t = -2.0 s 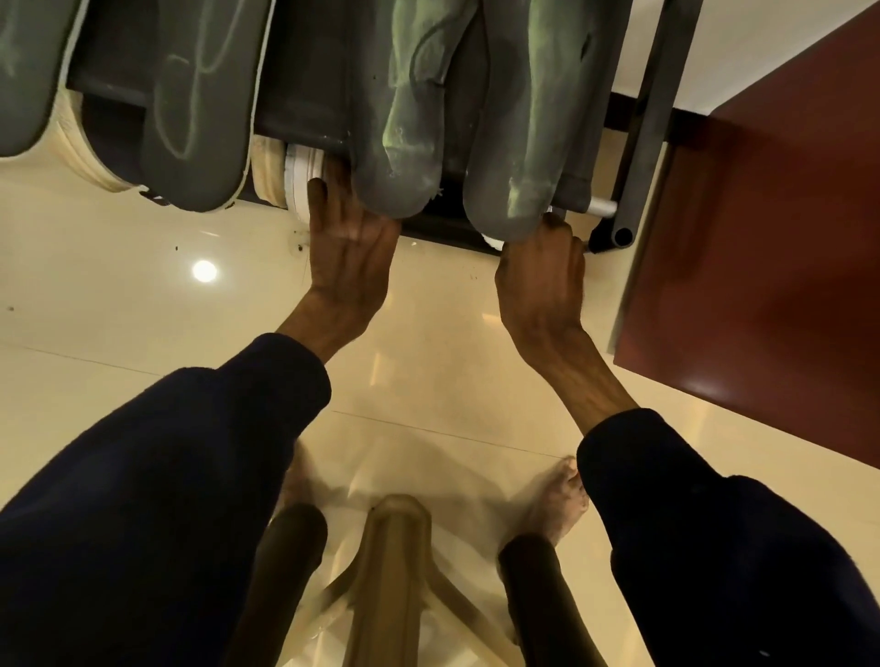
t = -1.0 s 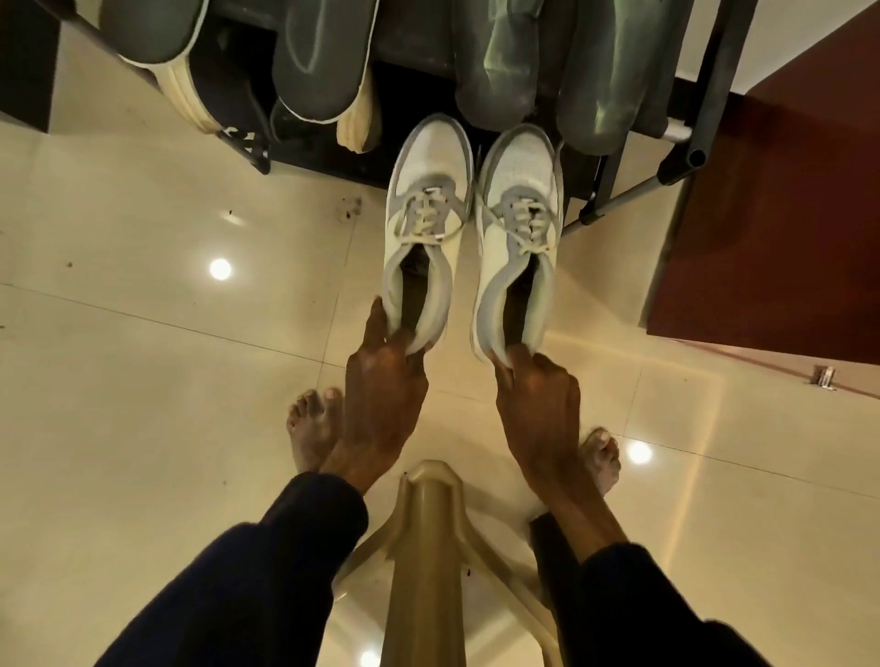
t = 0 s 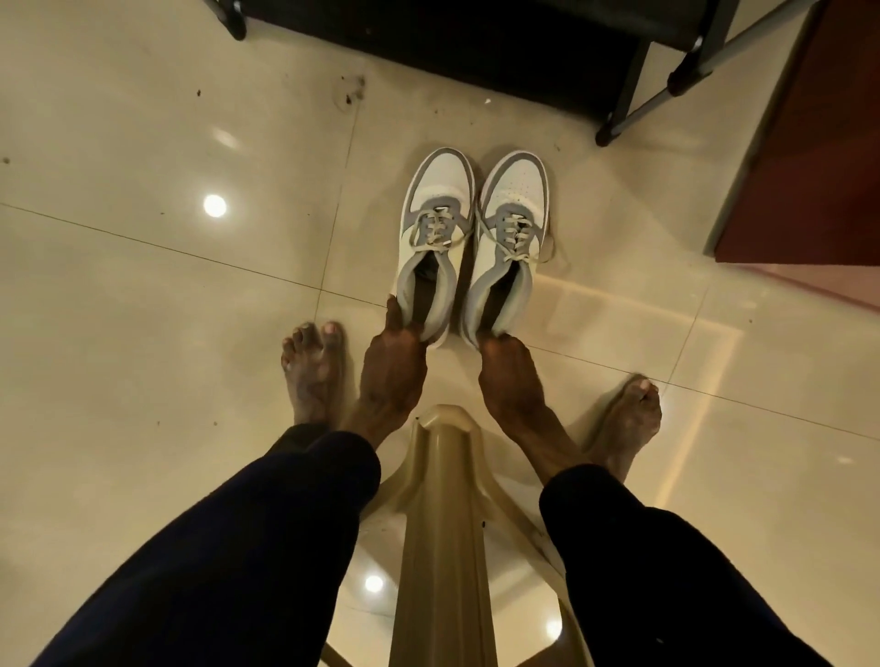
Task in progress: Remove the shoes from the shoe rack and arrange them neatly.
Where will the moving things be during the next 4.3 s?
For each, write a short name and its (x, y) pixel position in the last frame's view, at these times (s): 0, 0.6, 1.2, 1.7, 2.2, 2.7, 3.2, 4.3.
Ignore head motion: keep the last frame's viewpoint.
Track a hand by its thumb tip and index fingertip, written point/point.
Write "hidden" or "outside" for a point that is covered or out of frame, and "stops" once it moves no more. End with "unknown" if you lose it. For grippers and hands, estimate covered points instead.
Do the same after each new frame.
white and grey sneaker: (435, 242) (373, 246) (365, 238) stops
white and grey sneaker: (507, 245) (443, 234) stops
black sneaker: outside outside outside outside outside (212, 5) (159, 226) (198, 251)
black sneaker: outside outside outside outside (399, 4) outside (286, 219) (274, 239)
left hand: (415, 341)/(416, 322) (371, 351)/(367, 318) (282, 183)/(284, 128) unknown
right hand: (492, 351)/(483, 339) (435, 349)/(437, 346) (396, 203)/(407, 155) unknown

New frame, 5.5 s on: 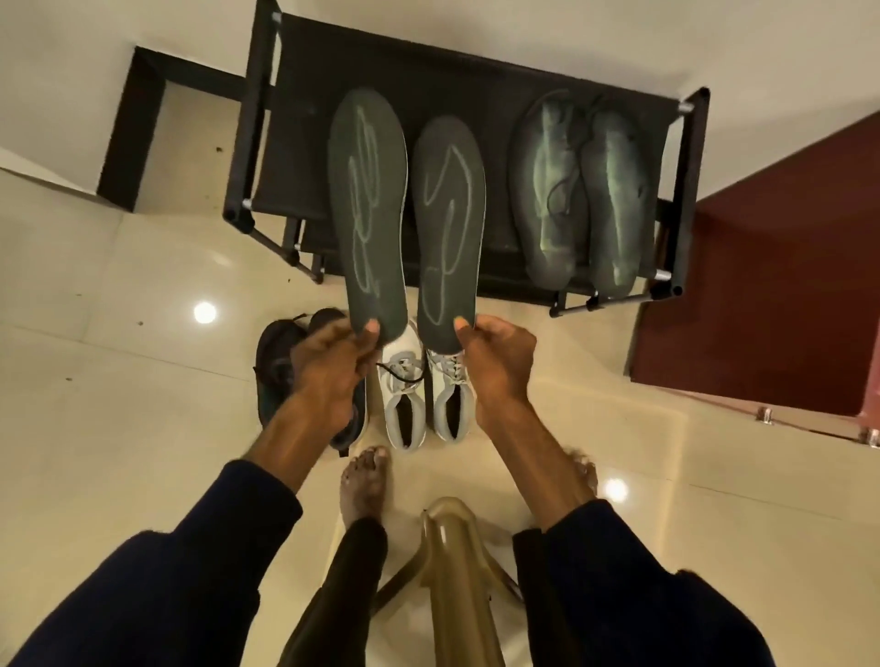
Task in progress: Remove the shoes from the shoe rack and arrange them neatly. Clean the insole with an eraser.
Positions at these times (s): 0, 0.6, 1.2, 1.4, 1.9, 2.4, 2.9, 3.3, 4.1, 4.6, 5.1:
dark insole with scribble marks: (369, 213) (512, 406) (503, 389) (510, 400) stops
dark insole with scribble marks: (448, 231) (552, 419) (544, 402) (566, 427) stops
torn dark insole with pale streaks: (547, 190) (547, 190) (547, 190) (547, 190) (555, 189) (583, 293) (604, 480) (588, 430) (611, 468) stops
torn dark insole with pale streaks: (615, 202) (615, 202) (615, 202) (615, 202) (616, 201) (650, 315) (648, 495) (617, 455) (615, 476) stops
left hand: (382, 338)/(378, 331) (499, 477)/(490, 472) (497, 442)/(487, 446) (504, 429)/(509, 428) (549, 257)/(544, 274) (580, 395)/(561, 374) (603, 516)/(599, 497) (586, 481)/(568, 464) (651, 451)/(622, 461) (740, 473)/(730, 470) (676, 429)/(670, 426)
right hand: (459, 330)/(457, 332) (549, 472)/(555, 476) (540, 452)/(547, 456) (567, 440)/(569, 436) (642, 268)/(630, 280) (651, 410)/(658, 410) (645, 531)/(650, 531) (609, 498)/(610, 500) (654, 468)/(646, 467) (879, 481)/(857, 488) (878, 361)/outside

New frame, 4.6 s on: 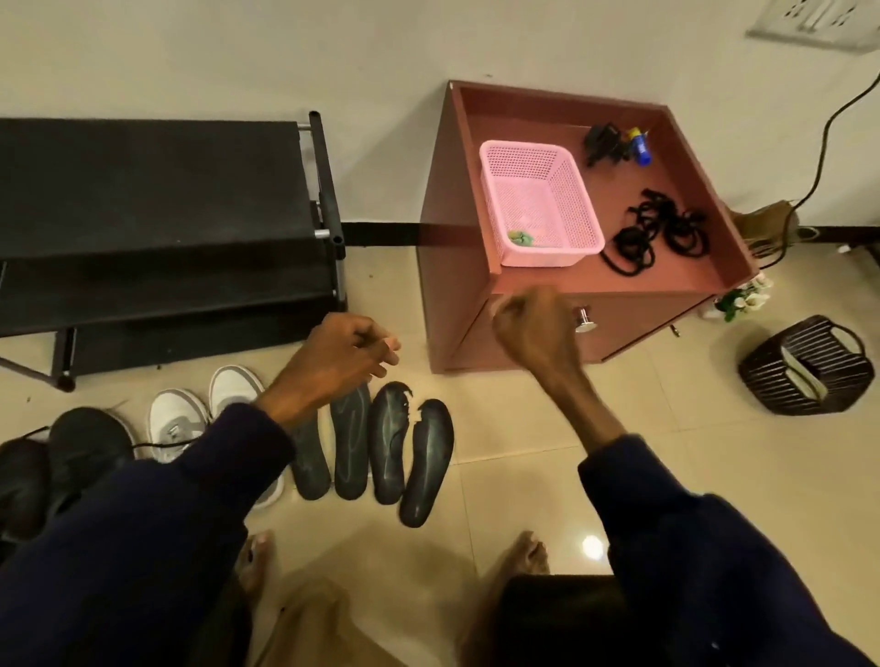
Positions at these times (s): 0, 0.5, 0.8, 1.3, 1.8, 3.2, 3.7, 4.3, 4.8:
torn dark insole with pale streaks: (429, 461) (429, 461) (429, 461) (429, 461) (429, 461) (424, 463) (384, 453) (413, 448) (418, 447)
small green eraser: (520, 238) (518, 234) (526, 208) (469, 371) (458, 440) (434, 491) (376, 544) (373, 581) (414, 554)
left hand: (396, 340)/(399, 347) (373, 346)/(377, 349) (383, 363)/(387, 364) (418, 377)/(421, 379) (405, 450)/(410, 451) (401, 483)/(432, 470) (353, 463)/(403, 463) (376, 460)/(430, 471) (370, 464)/(425, 476)
right hand: (512, 306)/(498, 317) (514, 242)/(538, 216) (513, 218)/(523, 209) (459, 379)/(459, 364) (448, 447)/(454, 436) (424, 506)/(425, 481) (384, 553)/(374, 546) (379, 601)/(369, 578) (391, 593)/(384, 573)

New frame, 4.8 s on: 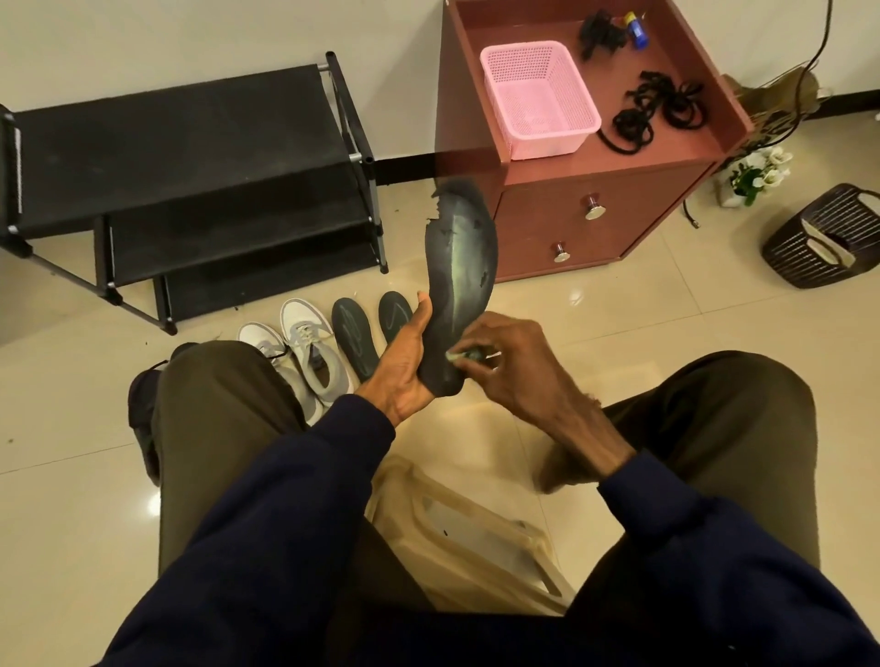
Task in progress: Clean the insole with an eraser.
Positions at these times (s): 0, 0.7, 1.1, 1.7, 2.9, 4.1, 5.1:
torn dark insole with pale streaks: (458, 285) (437, 298) (424, 302) (424, 297) (460, 263) (430, 303) (446, 322)
small green eraser: (465, 356) (413, 386) (406, 374) (405, 388) (464, 304) (424, 370) (454, 341)
left hand: (425, 298)/(466, 308) (411, 309)/(451, 320) (401, 312)/(438, 321) (395, 309)/(433, 319) (433, 271)/(472, 287) (399, 313)/(437, 325) (422, 328)/(459, 338)
right hand: (453, 377)/(446, 363) (416, 397)/(407, 383) (409, 384)/(398, 372) (406, 396)/(398, 384) (464, 312)/(458, 301) (421, 383)/(413, 368) (450, 352)/(445, 341)

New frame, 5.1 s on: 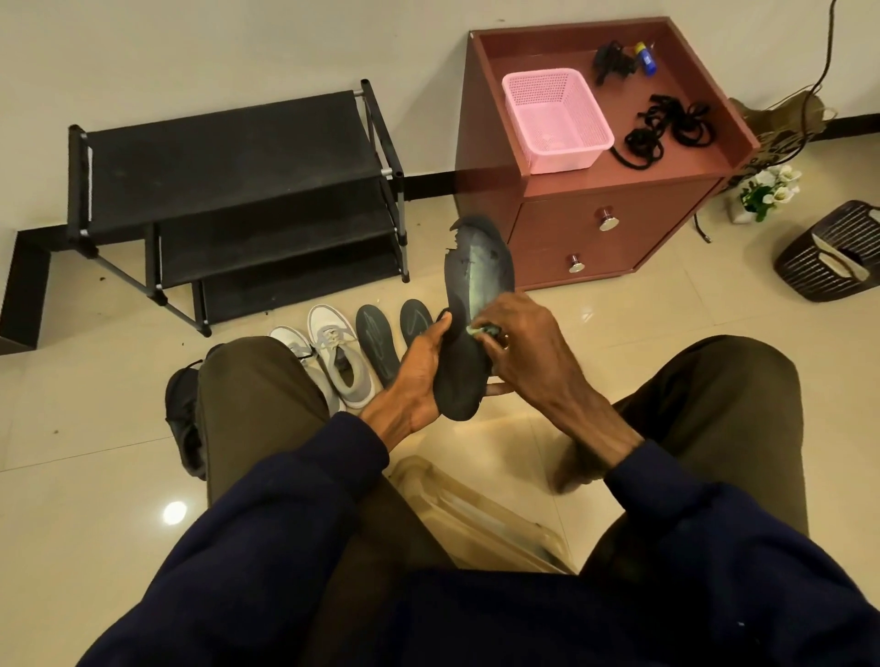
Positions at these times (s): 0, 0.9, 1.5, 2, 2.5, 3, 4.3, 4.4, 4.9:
torn dark insole with pale streaks: (473, 315) (460, 300) (472, 304) (465, 296) (465, 300) (466, 299) (480, 347) (483, 332) (471, 336)
small green eraser: (481, 330) (473, 362) (451, 386) (480, 340) (460, 375) (474, 365) (505, 332) (482, 359) (465, 377)
left hand: (452, 319)/(485, 329) (440, 309)/(476, 317) (449, 312)/(478, 323) (444, 311)/(478, 318) (441, 310)/(471, 320) (444, 309)/(475, 319) (468, 328)/(501, 344) (467, 330)/(497, 342) (446, 318)/(472, 328)
right hand: (478, 341)/(473, 330) (475, 363)/(469, 354) (458, 382)/(452, 370) (483, 351)/(481, 342) (462, 386)/(453, 377) (474, 379)/(465, 367) (498, 343)/(492, 333) (482, 364)/(473, 354) (467, 379)/(460, 368)

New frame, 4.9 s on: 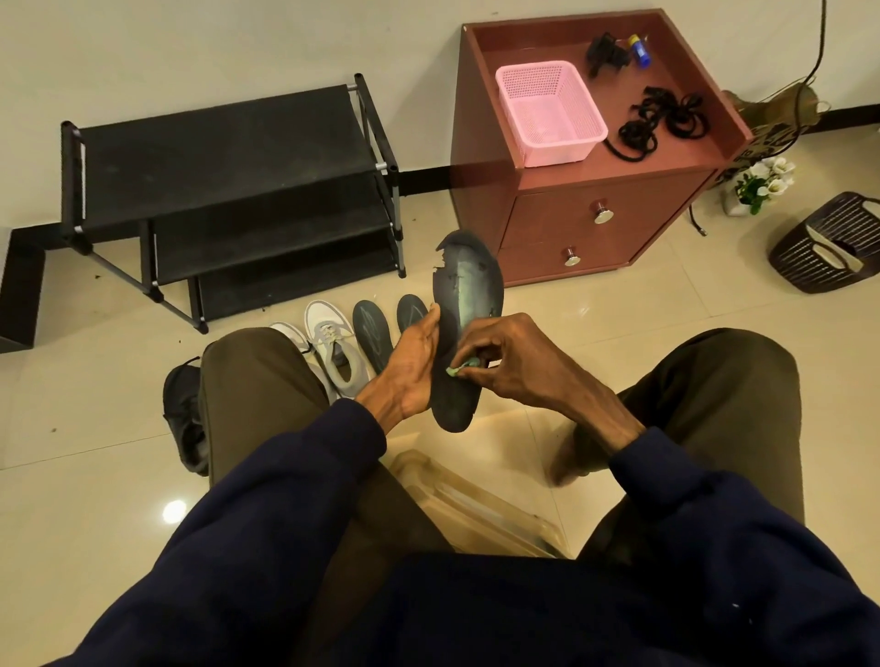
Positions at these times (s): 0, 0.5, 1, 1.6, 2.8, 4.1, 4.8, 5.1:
torn dark insole with pale streaks: (465, 327) (462, 329) (465, 337) (469, 347) (463, 384) (464, 384) (469, 368) (471, 376)
small green eraser: (459, 367) (465, 358) (486, 320) (464, 364) (484, 362) (482, 361) (465, 375) (492, 343)
left hand: (440, 310)/(466, 320) (435, 304)/(468, 319) (447, 312)/(478, 323) (455, 318)/(481, 337) (454, 342)/(487, 367) (454, 335)/(481, 356) (449, 326)/(475, 342) (460, 331)/(485, 353)
right hand: (461, 370)/(454, 358) (462, 365)/(455, 354) (482, 334)/(482, 322) (468, 357)/(461, 350) (484, 365)/(479, 358) (481, 368)/(474, 361) (464, 378)/(458, 367) (486, 346)/(484, 336)

